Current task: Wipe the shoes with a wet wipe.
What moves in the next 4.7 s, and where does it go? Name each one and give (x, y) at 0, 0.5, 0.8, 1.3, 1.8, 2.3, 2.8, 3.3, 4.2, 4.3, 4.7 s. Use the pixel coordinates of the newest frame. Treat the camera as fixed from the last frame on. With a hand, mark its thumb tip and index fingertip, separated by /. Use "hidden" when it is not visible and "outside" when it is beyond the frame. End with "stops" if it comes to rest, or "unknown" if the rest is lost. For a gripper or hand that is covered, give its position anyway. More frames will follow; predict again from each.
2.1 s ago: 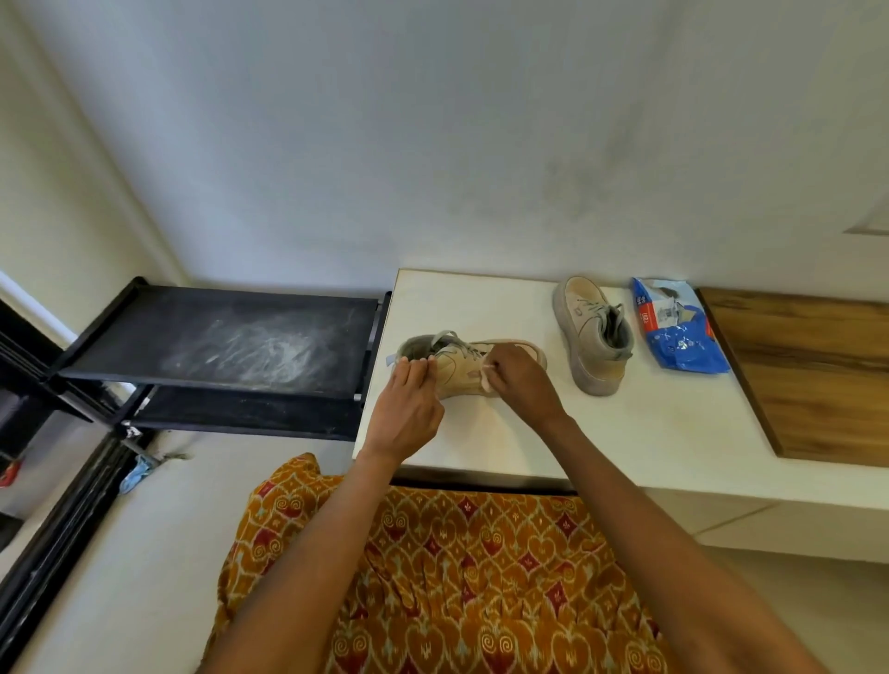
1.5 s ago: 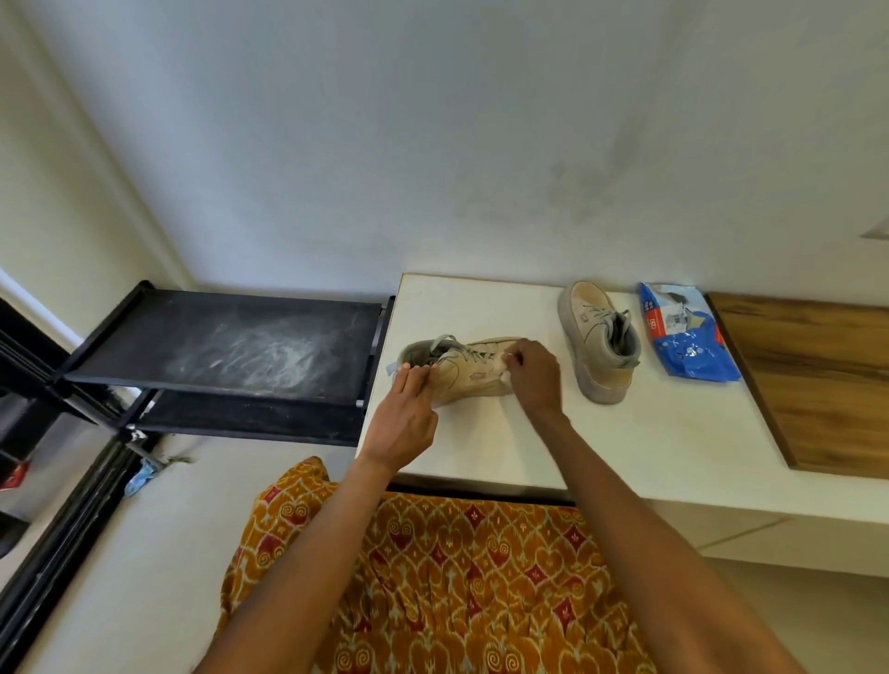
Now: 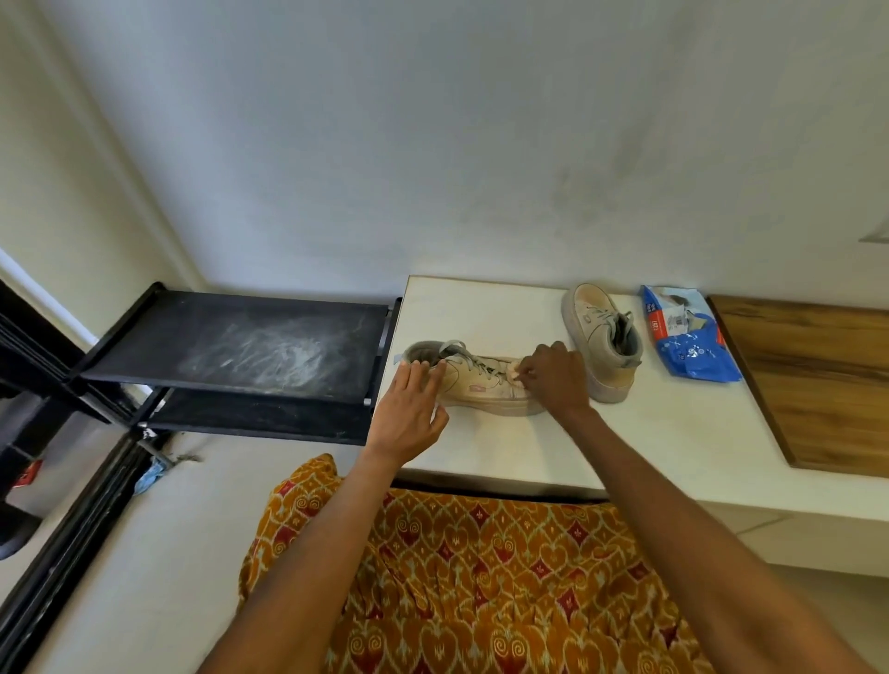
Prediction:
crumpled wet wipe: (517, 371) (520, 370) (506, 338) (534, 354) (526, 363) (561, 369) (568, 382) (553, 380) (495, 380) (516, 375) (505, 357)
left hand: (445, 404)/(437, 366) (447, 402)/(440, 366) (448, 401)/(440, 365) (451, 396)/(443, 363) (452, 397)/(443, 362) (450, 396)/(442, 363) (437, 388)/(441, 368) (446, 389)/(448, 368) (448, 401)/(449, 377) (450, 402)/(451, 381) (454, 406)/(455, 385)
right hand: (523, 369)/(520, 367) (533, 360)/(530, 360) (508, 339)/(508, 341) (548, 349)/(544, 347) (542, 359)/(531, 358) (571, 372)/(565, 372) (572, 394)/(570, 386) (564, 386)/(560, 381) (504, 388)/(500, 387) (528, 381)/(525, 381) (510, 360)/(506, 357)

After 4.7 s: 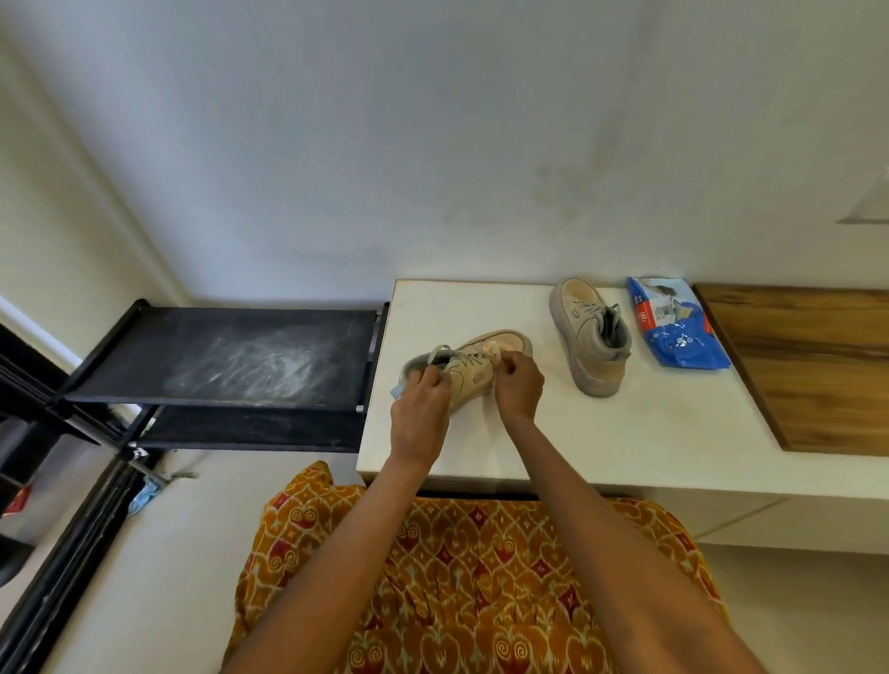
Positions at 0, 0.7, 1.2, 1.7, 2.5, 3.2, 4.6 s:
beige high-top sneaker: (467, 370) (466, 371) (476, 367) (477, 363) (472, 351) (467, 362) (481, 358)
crumpled wet wipe: (493, 356) (487, 345) (524, 352) (501, 360) (464, 366) (457, 402) (482, 390)
left hand: (444, 408)/(444, 387) (422, 417)/(433, 388) (435, 414)/(446, 391) (445, 414)/(455, 391) (443, 393)/(446, 382) (416, 395)/(421, 384) (463, 398)/(464, 391)
right hand: (498, 358)/(495, 356) (498, 346)/(494, 337) (532, 346)/(526, 352) (510, 359)/(506, 357) (480, 376)/(470, 365) (474, 390)/(458, 390) (491, 384)/(483, 377)

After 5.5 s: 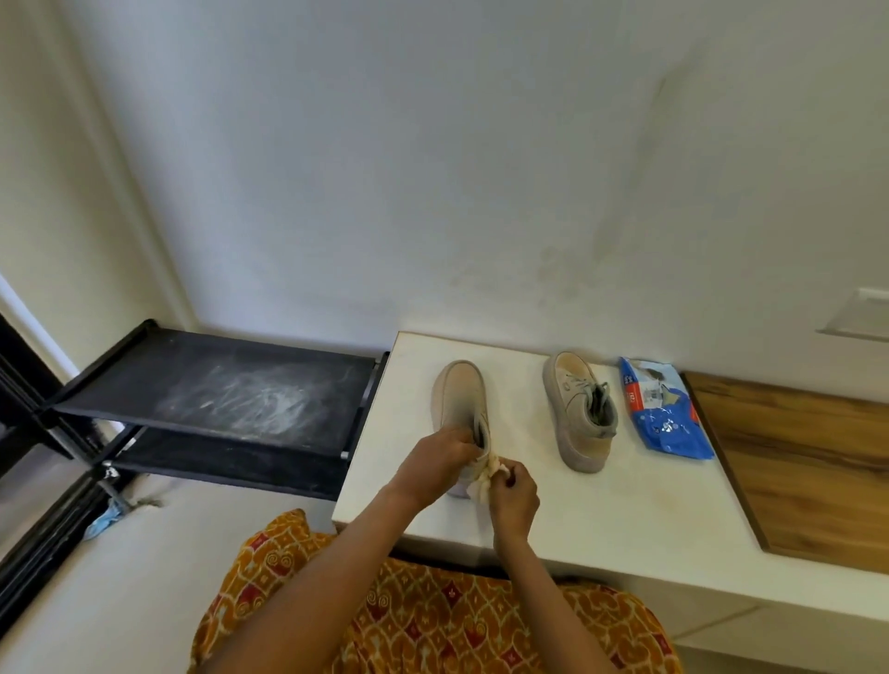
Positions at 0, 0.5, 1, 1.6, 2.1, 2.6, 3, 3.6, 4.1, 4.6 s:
crumpled wet wipe: (486, 474) (480, 483) (492, 449) (492, 477) (476, 467) (473, 479) (442, 455) (457, 461) (456, 452) (442, 452)
left hand: (472, 463)/(482, 446) (467, 469)/(475, 452) (460, 463)/(473, 448) (462, 467)/(473, 453) (470, 462)/(475, 444) (457, 480)/(459, 478) (437, 450)/(430, 445) (452, 458)/(452, 455) (445, 442)/(442, 440) (431, 442)/(432, 439)
right hand: (505, 470)/(495, 462) (493, 486)/(485, 476) (500, 448)/(497, 438) (505, 475)/(498, 466) (490, 475)/(488, 475) (464, 494)/(458, 483) (479, 435)/(482, 425) (483, 438)/(490, 424) stops

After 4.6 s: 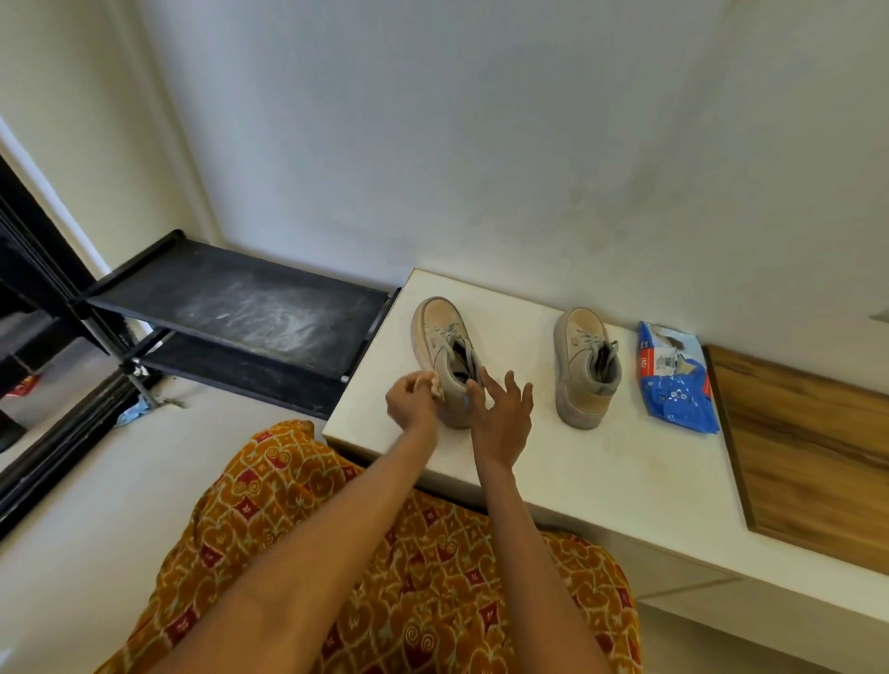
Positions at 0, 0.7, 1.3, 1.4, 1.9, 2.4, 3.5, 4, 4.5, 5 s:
beige high-top sneaker: (446, 356) (449, 353) (457, 355) (462, 355) (459, 353) (459, 349) (471, 351) (474, 359) stops
crumpled wet wipe: (436, 388) (441, 369) (456, 376) (457, 359) (460, 369) (469, 363) (458, 339) (458, 354) (460, 355) (439, 349)
left hand: (426, 377)/(427, 374) (442, 363)/(440, 363) (457, 374)/(451, 361) (456, 358)/(445, 343) (454, 370)/(451, 362) (466, 361)/(462, 356) (459, 333)/(457, 337) (449, 358)/(450, 360) (459, 359)/(461, 357) (430, 359)/(437, 356)
right hand: (472, 381)/(485, 370) (474, 382)/(486, 370) (499, 380)/(507, 365) (504, 376)/(511, 364) (490, 381)/(498, 363) (522, 362)/(510, 348) (510, 361)/(503, 350) (512, 363)/(509, 356) stops

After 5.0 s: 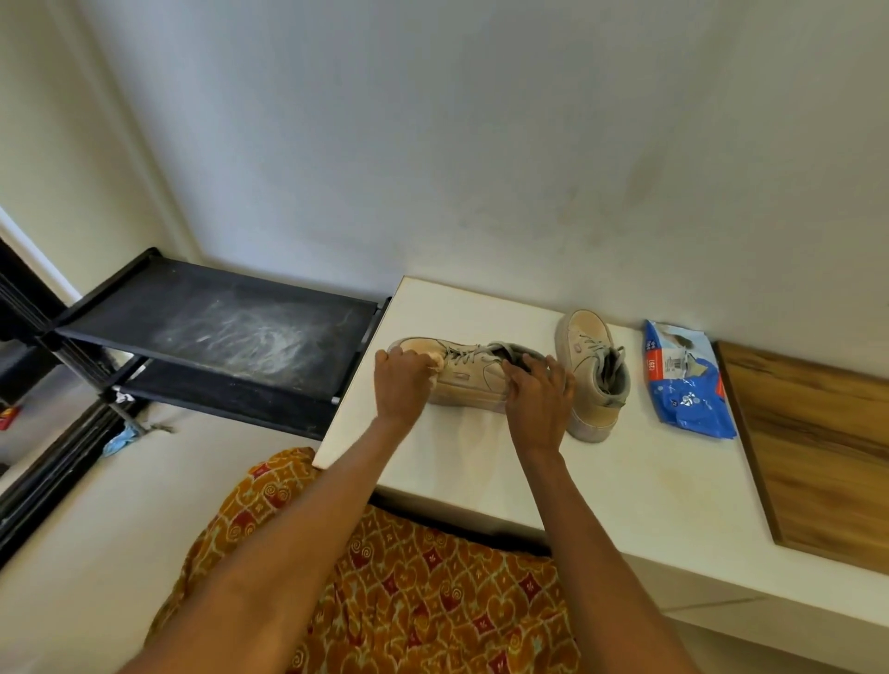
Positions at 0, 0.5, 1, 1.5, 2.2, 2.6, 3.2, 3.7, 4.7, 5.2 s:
crumpled wet wipe: (433, 364) (426, 357) (431, 363) (427, 357) (418, 342) (413, 335) (430, 356) (387, 364) (420, 354) (456, 388)
left hand: (424, 376)/(431, 372) (428, 398)/(430, 359) (432, 380)/(436, 350) (429, 392)/(419, 353) (430, 373)/(412, 336) (425, 367)/(408, 335) (437, 394)/(431, 352) (379, 362)/(380, 360) (406, 356)/(411, 368) (461, 387)/(459, 382)
right hand: (515, 382)/(509, 371) (517, 382)/(510, 370) (517, 384)/(510, 371) (517, 384)/(511, 372) (520, 388)/(510, 373) (518, 388)/(511, 374) (515, 392)/(508, 374) (517, 394)/(510, 375) (517, 388)/(509, 372) (473, 391)/(469, 371)

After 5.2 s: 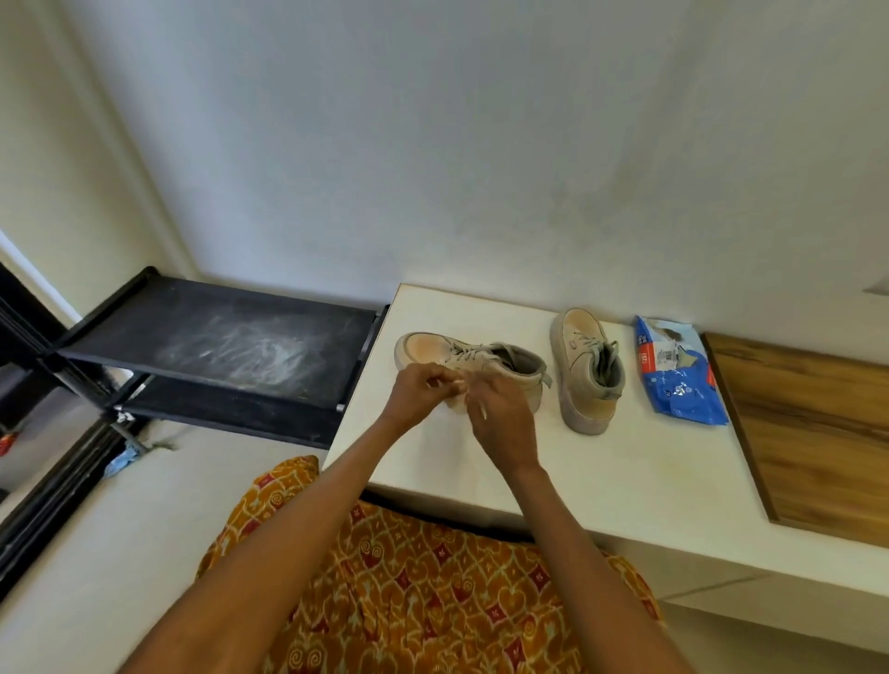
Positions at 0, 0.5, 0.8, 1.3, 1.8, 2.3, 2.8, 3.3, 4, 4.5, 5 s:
beige high-top sneaker: (469, 366) (473, 371) (462, 378) (446, 394) (452, 400) stops
crumpled wet wipe: (457, 388) (519, 385) (515, 362) (478, 403) (492, 363) (483, 399) (477, 437) (468, 365) (458, 387) (470, 427) (459, 426)
left hand: (462, 387)/(460, 383) (488, 368)/(506, 361) (484, 354)/(489, 348) (469, 364)/(474, 353) (474, 360)/(467, 352) (472, 358)/(463, 353) (469, 359)/(459, 354) (457, 358)/(447, 357) (442, 356)/(434, 362) stops
right hand: (474, 390)/(470, 371) (530, 392)/(535, 382) (529, 364)/(530, 360) (472, 400)/(474, 397) (500, 371)/(496, 364) (497, 400)/(491, 400) (482, 442)/(481, 441) (488, 371)/(475, 371) (474, 387)/(467, 392) (484, 432)/(478, 423) (472, 432)/(466, 423)

